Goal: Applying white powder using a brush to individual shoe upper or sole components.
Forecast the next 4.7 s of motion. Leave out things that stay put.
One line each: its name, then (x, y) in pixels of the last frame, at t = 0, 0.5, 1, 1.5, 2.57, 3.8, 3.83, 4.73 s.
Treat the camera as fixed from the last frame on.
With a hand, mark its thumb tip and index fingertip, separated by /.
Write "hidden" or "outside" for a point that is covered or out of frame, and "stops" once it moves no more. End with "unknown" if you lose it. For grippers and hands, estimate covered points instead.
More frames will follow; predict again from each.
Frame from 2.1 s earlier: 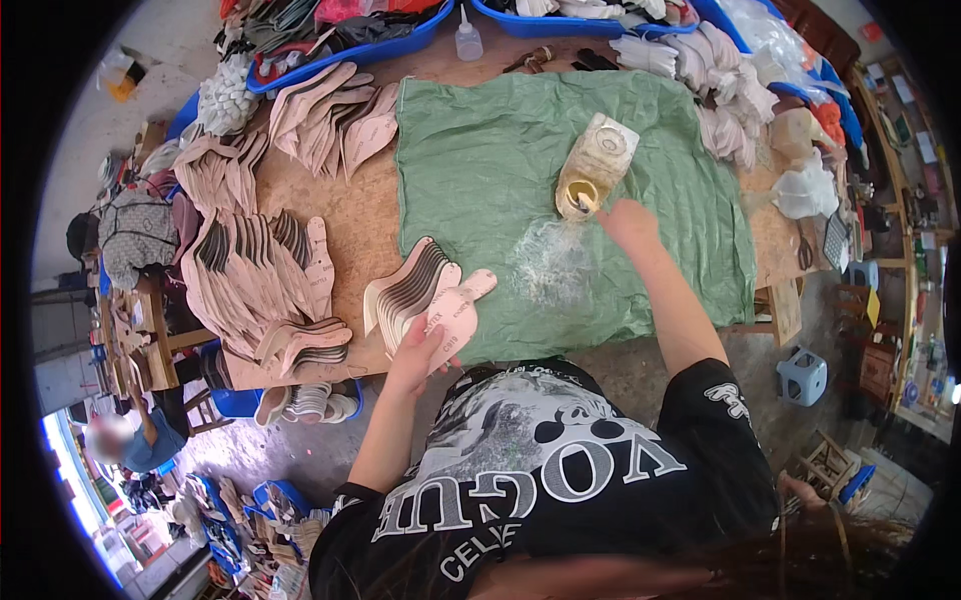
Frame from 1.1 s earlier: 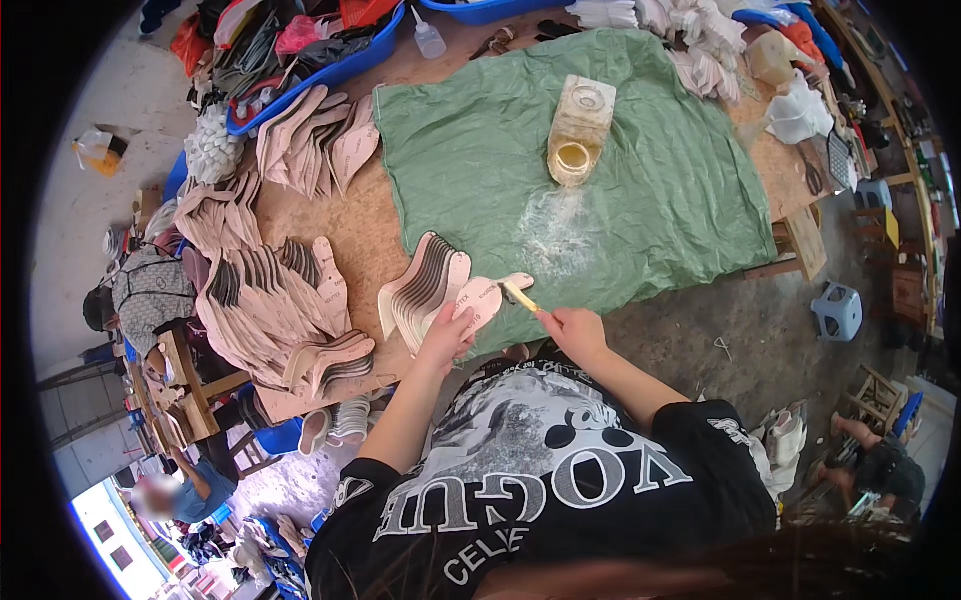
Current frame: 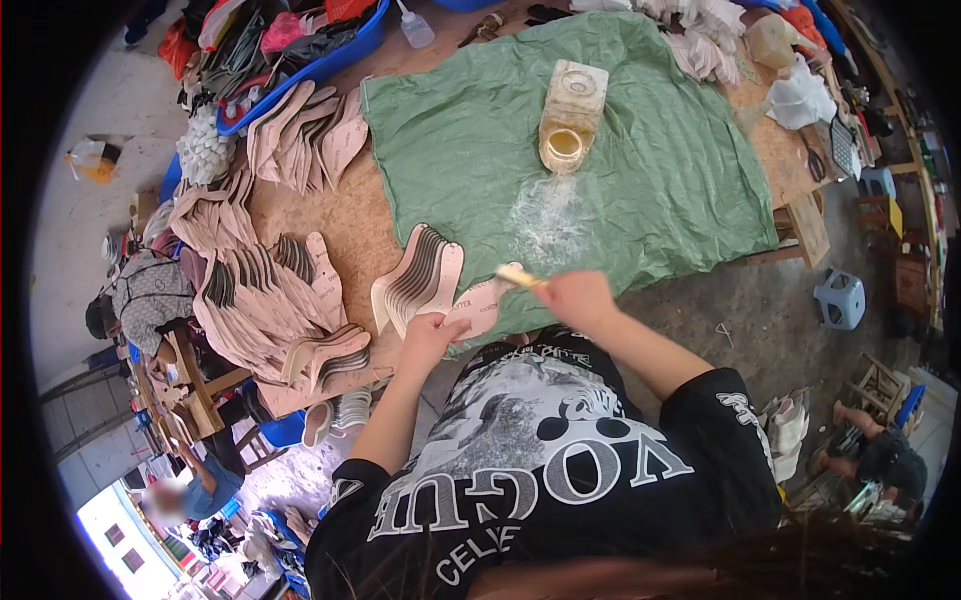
small yellow-handled brush: (520, 277) (584, 159) (572, 150) (536, 215) (533, 255) (485, 275) (490, 267) (477, 271)
pink curved shoe upper piece: (479, 304) (470, 291) (464, 277) (475, 292) (475, 293) (483, 288) (480, 287) (322, 352)
left hand: (466, 324)/(458, 334) (460, 316)/(431, 300) (450, 316)/(427, 293) (455, 317)/(461, 307) (447, 314)/(451, 314) (458, 318)/(460, 312) (455, 318)/(458, 312) (314, 395)/(303, 381)
right hand: (535, 292)/(561, 299) (597, 163)/(620, 172) (585, 150)/(603, 152) (556, 226)/(580, 242) (544, 266)/(563, 276) (493, 297)/(508, 312) (500, 290)/(516, 305) (501, 285)/(520, 296)

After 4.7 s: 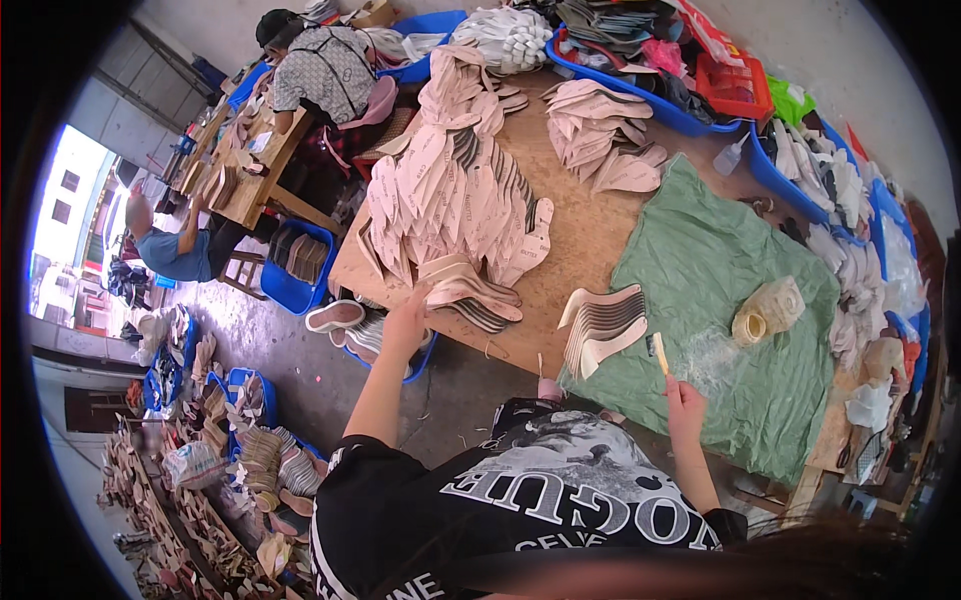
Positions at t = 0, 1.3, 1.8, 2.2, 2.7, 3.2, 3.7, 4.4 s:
small yellow-handled brush: (662, 357) (754, 334) (753, 336) (751, 346) (668, 387) (669, 384) (651, 371) (744, 350)
pink curved shoe upper piece: hidden (586, 281) (619, 328) (652, 366) (643, 360) (632, 359) (626, 370) (636, 357)
left hand: (425, 309)/(427, 289) (569, 294)/(560, 296) (609, 338)/(608, 340) (641, 372)/(641, 366) (633, 365)/(634, 363) (617, 364)/(617, 363) (610, 375)/(601, 374) (620, 374)/(605, 347)
right hand: (673, 380)/(670, 397) (760, 343)/(764, 354) (759, 348)/(764, 359) (755, 357)/(757, 372) (678, 410)/(678, 428) (672, 400)/(670, 418) (660, 392)/(663, 410) (747, 362)/(751, 381)

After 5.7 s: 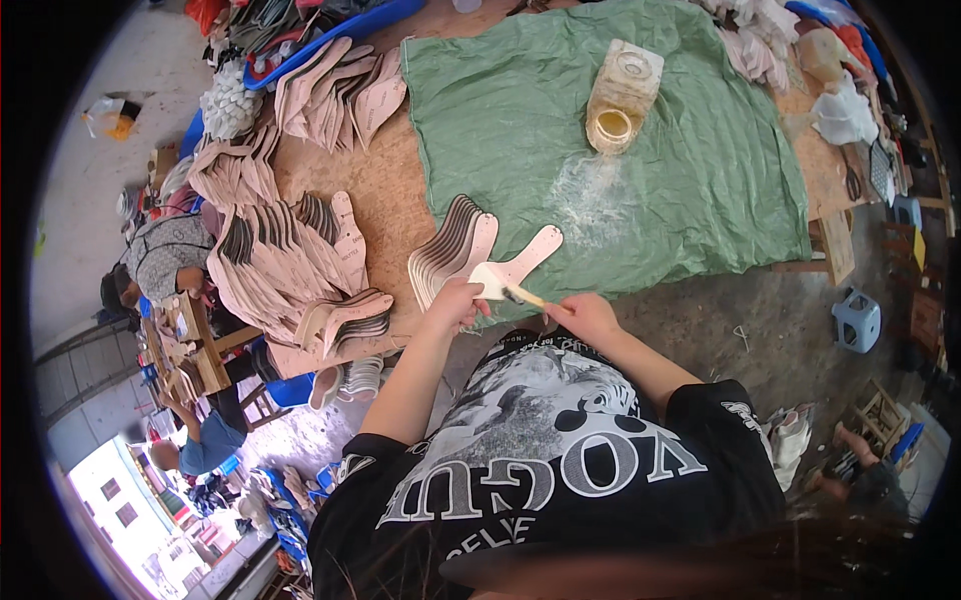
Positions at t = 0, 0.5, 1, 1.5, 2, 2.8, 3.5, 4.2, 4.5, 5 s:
small yellow-handled brush: (529, 298) (553, 270) (535, 267) (524, 264) (525, 270) (570, 200) (607, 189) (608, 179) (617, 167) (620, 126)
pink curved shoe upper piece: (512, 270) (512, 269) (515, 278) (517, 281) (527, 271) (349, 316) (360, 316) (349, 306) stops
left hand: (482, 289)/(489, 290) (482, 291)/(487, 291) (486, 300)/(488, 303) (491, 304)/(495, 308) (496, 298)/(500, 301) (353, 341)/(324, 331) (331, 359)/(343, 348) (349, 317)/(336, 322) (416, 270)/(443, 275) (421, 285)/(429, 283)
right hand: (550, 307)/(570, 316) (568, 287)/(587, 301) (555, 277)/(576, 279) (538, 283)/(558, 292) (548, 279)/(567, 286) (590, 223)/(602, 245) (628, 213)/(633, 238) (630, 203)/(637, 225) (639, 185)/(656, 207) (632, 129)/(650, 132)

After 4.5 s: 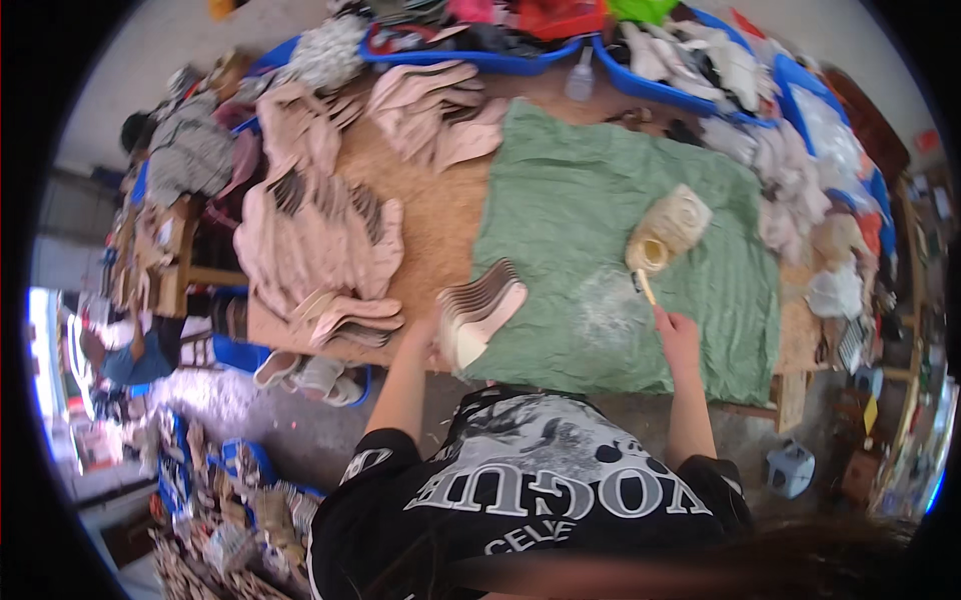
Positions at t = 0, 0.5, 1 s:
small yellow-handled brush: (647, 289) (659, 256) (657, 265)
left hand: (436, 300)/(454, 315) (434, 316)/(440, 317) (447, 307)/(447, 296)
right hand: (659, 310)/(663, 331) (668, 262)/(679, 269) (665, 275)/(677, 286)

